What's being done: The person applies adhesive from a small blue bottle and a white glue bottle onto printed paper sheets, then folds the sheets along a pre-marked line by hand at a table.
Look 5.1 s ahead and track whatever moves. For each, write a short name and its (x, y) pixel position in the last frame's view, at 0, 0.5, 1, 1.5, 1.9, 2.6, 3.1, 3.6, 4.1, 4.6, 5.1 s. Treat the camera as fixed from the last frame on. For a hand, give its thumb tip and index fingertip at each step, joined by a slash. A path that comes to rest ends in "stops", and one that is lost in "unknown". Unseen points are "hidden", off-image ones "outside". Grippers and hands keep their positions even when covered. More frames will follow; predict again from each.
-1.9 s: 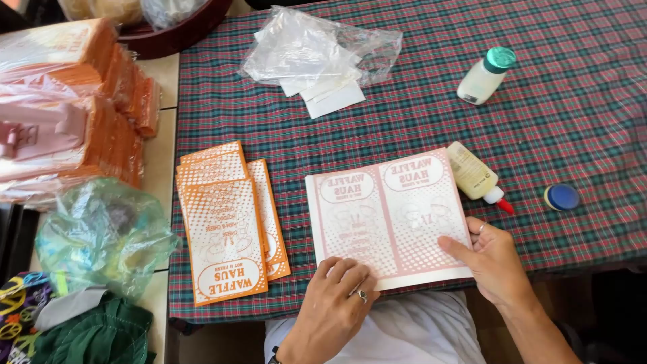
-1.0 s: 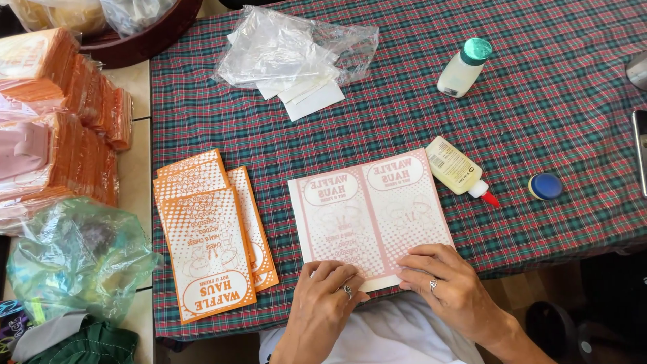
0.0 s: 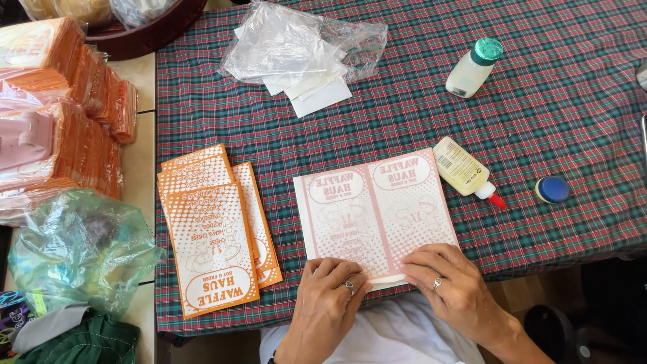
small round blue-lidded jar: (552, 189) (552, 189) (552, 189) (552, 189) (552, 189) (552, 189) (552, 189) (552, 189) (552, 189) (452, 254) (442, 275)
left hand: (370, 281)/(368, 277) (362, 289)/(357, 284) (326, 291)/(312, 292) (322, 279)/(311, 289) (323, 277)/(313, 293) (344, 291)/(339, 316) (388, 327)/(377, 270) (391, 326)/(396, 267) (383, 314)/(397, 267) (375, 312)/(397, 266) (381, 309)/(396, 267)
right hand: (405, 275)/(403, 266) (404, 276)/(401, 272) (401, 276)/(403, 273) (401, 268)/(405, 266) (400, 268)/(404, 265) (398, 266)/(406, 263) (418, 264)/(426, 263) (423, 260)/(431, 259) (495, 236)/(484, 228) (445, 278)/(451, 267) (427, 288)/(429, 262)

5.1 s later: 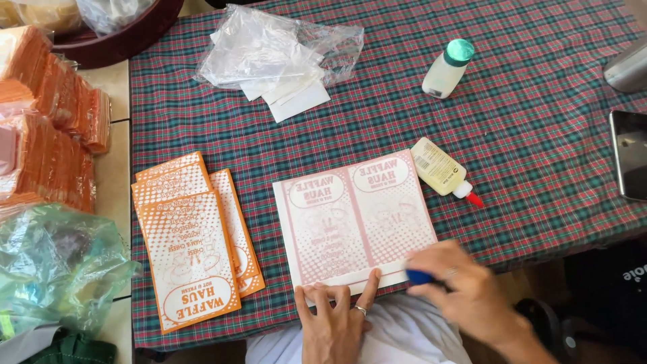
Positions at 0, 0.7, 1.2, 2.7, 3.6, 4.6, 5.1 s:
Waffle Haus printed paper sheet: (357, 220) (358, 217) (354, 222) (362, 229) (346, 227) (341, 211) (348, 211)
small round blue-lidded jar: (422, 276) (376, 281) (330, 287) hidden (273, 278) stops
left hand: (366, 312)/(377, 270) (369, 317)/(346, 276) (354, 312)/(340, 278) (289, 286)/(280, 270) (324, 302)/(312, 319) (357, 288)/(359, 287) (361, 287)/(365, 281)
right hand: (407, 290)/(408, 264) (372, 303)/(369, 267) (366, 296)/(363, 276) (373, 296)/(365, 283) (347, 288)/(339, 287) (413, 273)/(410, 267) (417, 269)/(417, 265)

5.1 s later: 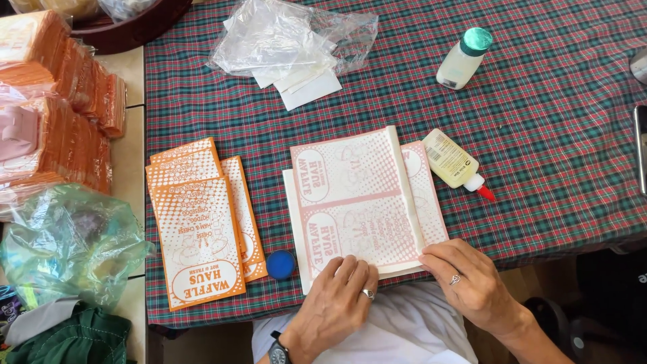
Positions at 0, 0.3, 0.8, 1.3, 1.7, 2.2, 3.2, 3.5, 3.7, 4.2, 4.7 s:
left hand: (367, 276)/(371, 270) (375, 274)/(384, 271) (374, 268)/(379, 268) (385, 264)/(381, 268) (389, 255)/(373, 262) (386, 254)/(373, 258) (386, 253)/(369, 251) (386, 251)/(369, 249) (389, 253)/(370, 244) (365, 265)/(348, 254) (317, 264)/(307, 270)
right hand: (423, 260)/(423, 256) (417, 263)/(419, 259) (424, 269)/(421, 257) (426, 260)/(422, 260) (419, 256)/(418, 256) (417, 257)/(423, 258) (422, 255)/(426, 260) (420, 254)/(428, 261) (424, 260)/(431, 249) (413, 285)/(403, 268) (387, 298)/(380, 267)

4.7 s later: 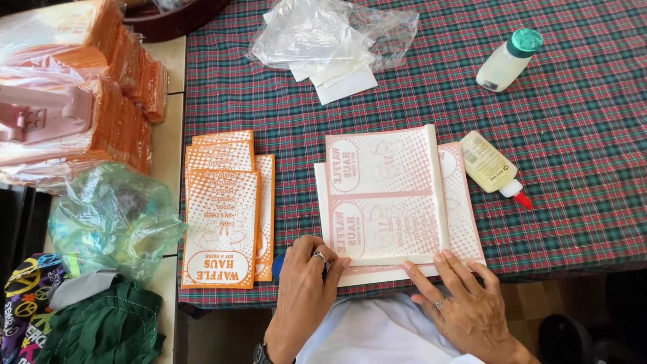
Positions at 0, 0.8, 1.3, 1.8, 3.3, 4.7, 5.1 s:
small round blue-lidded jar: (280, 267) (280, 267) (288, 266) (297, 265) (278, 259) hidden hidden
left hand: (345, 257)/(334, 262) (346, 260)/(332, 267) (318, 270)/(319, 273) (315, 280)/(301, 255) (303, 260)/(295, 241) (335, 274)/(327, 255) (344, 273)/(336, 253)
right hand: (412, 297)/(408, 266) (414, 286)/(409, 266) (412, 292)/(407, 269) (414, 286)/(405, 269) (425, 284)/(404, 269) (458, 276)/(435, 257) (460, 271)/(436, 261)

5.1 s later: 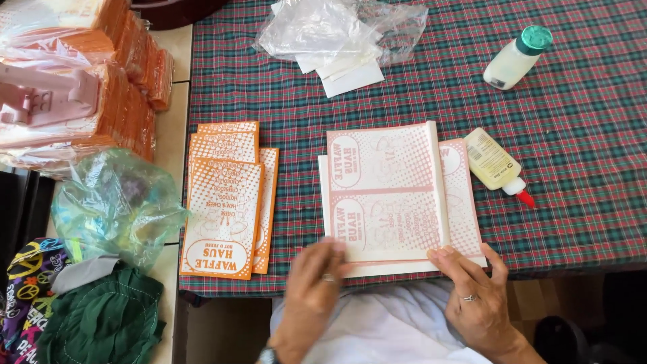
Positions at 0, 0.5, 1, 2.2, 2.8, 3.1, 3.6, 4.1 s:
Waffle Haus printed paper sheet: (386, 190) (386, 192) (385, 192) (357, 211) (354, 246) (355, 269) (366, 269) (364, 264)
small round blue-lidded jar: hidden (422, 258) (491, 253) (418, 138) stops
left hand: (346, 265)/(340, 244) (421, 278)/(426, 254) (419, 281)/(405, 255) (412, 277)/(407, 282) (406, 294)/(406, 297) (393, 242)/(395, 222) (382, 231)/(386, 218) (371, 224)/(374, 219)
right hand: (462, 266)/(438, 256) (424, 284)/(420, 261) (472, 260)/(481, 247) (404, 142)/(410, 129) (406, 206)/(402, 205) (404, 253)/(395, 237) (422, 279)/(415, 253) (411, 287)/(415, 266)

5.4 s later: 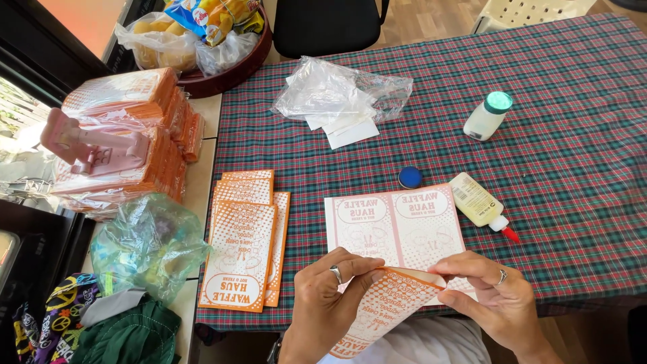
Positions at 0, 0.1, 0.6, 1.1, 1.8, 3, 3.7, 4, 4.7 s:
Waffle Haus printed paper sheet: (384, 303) (384, 304) (395, 222) (380, 247) stops
small round blue-lidded jar: (409, 178) (409, 178) (409, 178) (409, 178) (409, 178) (455, 271) (420, 274) (404, 203) (419, 287)
left hand: (381, 272)/(381, 262) (381, 271)/(381, 264) (370, 276)/(378, 265) (367, 305)/(370, 295) (371, 294)/(368, 295) (371, 287)/(374, 281) (360, 296)/(393, 287) (363, 290)/(397, 283) (369, 287)/(368, 262)
right hand: (442, 299)/(442, 268) (440, 299)/(443, 274) (438, 274)/(445, 270) (416, 296)/(410, 291) (416, 294)/(408, 291) (448, 285)/(450, 264) (409, 290)/(414, 267) (391, 213)/(396, 197) (406, 300)/(407, 277)

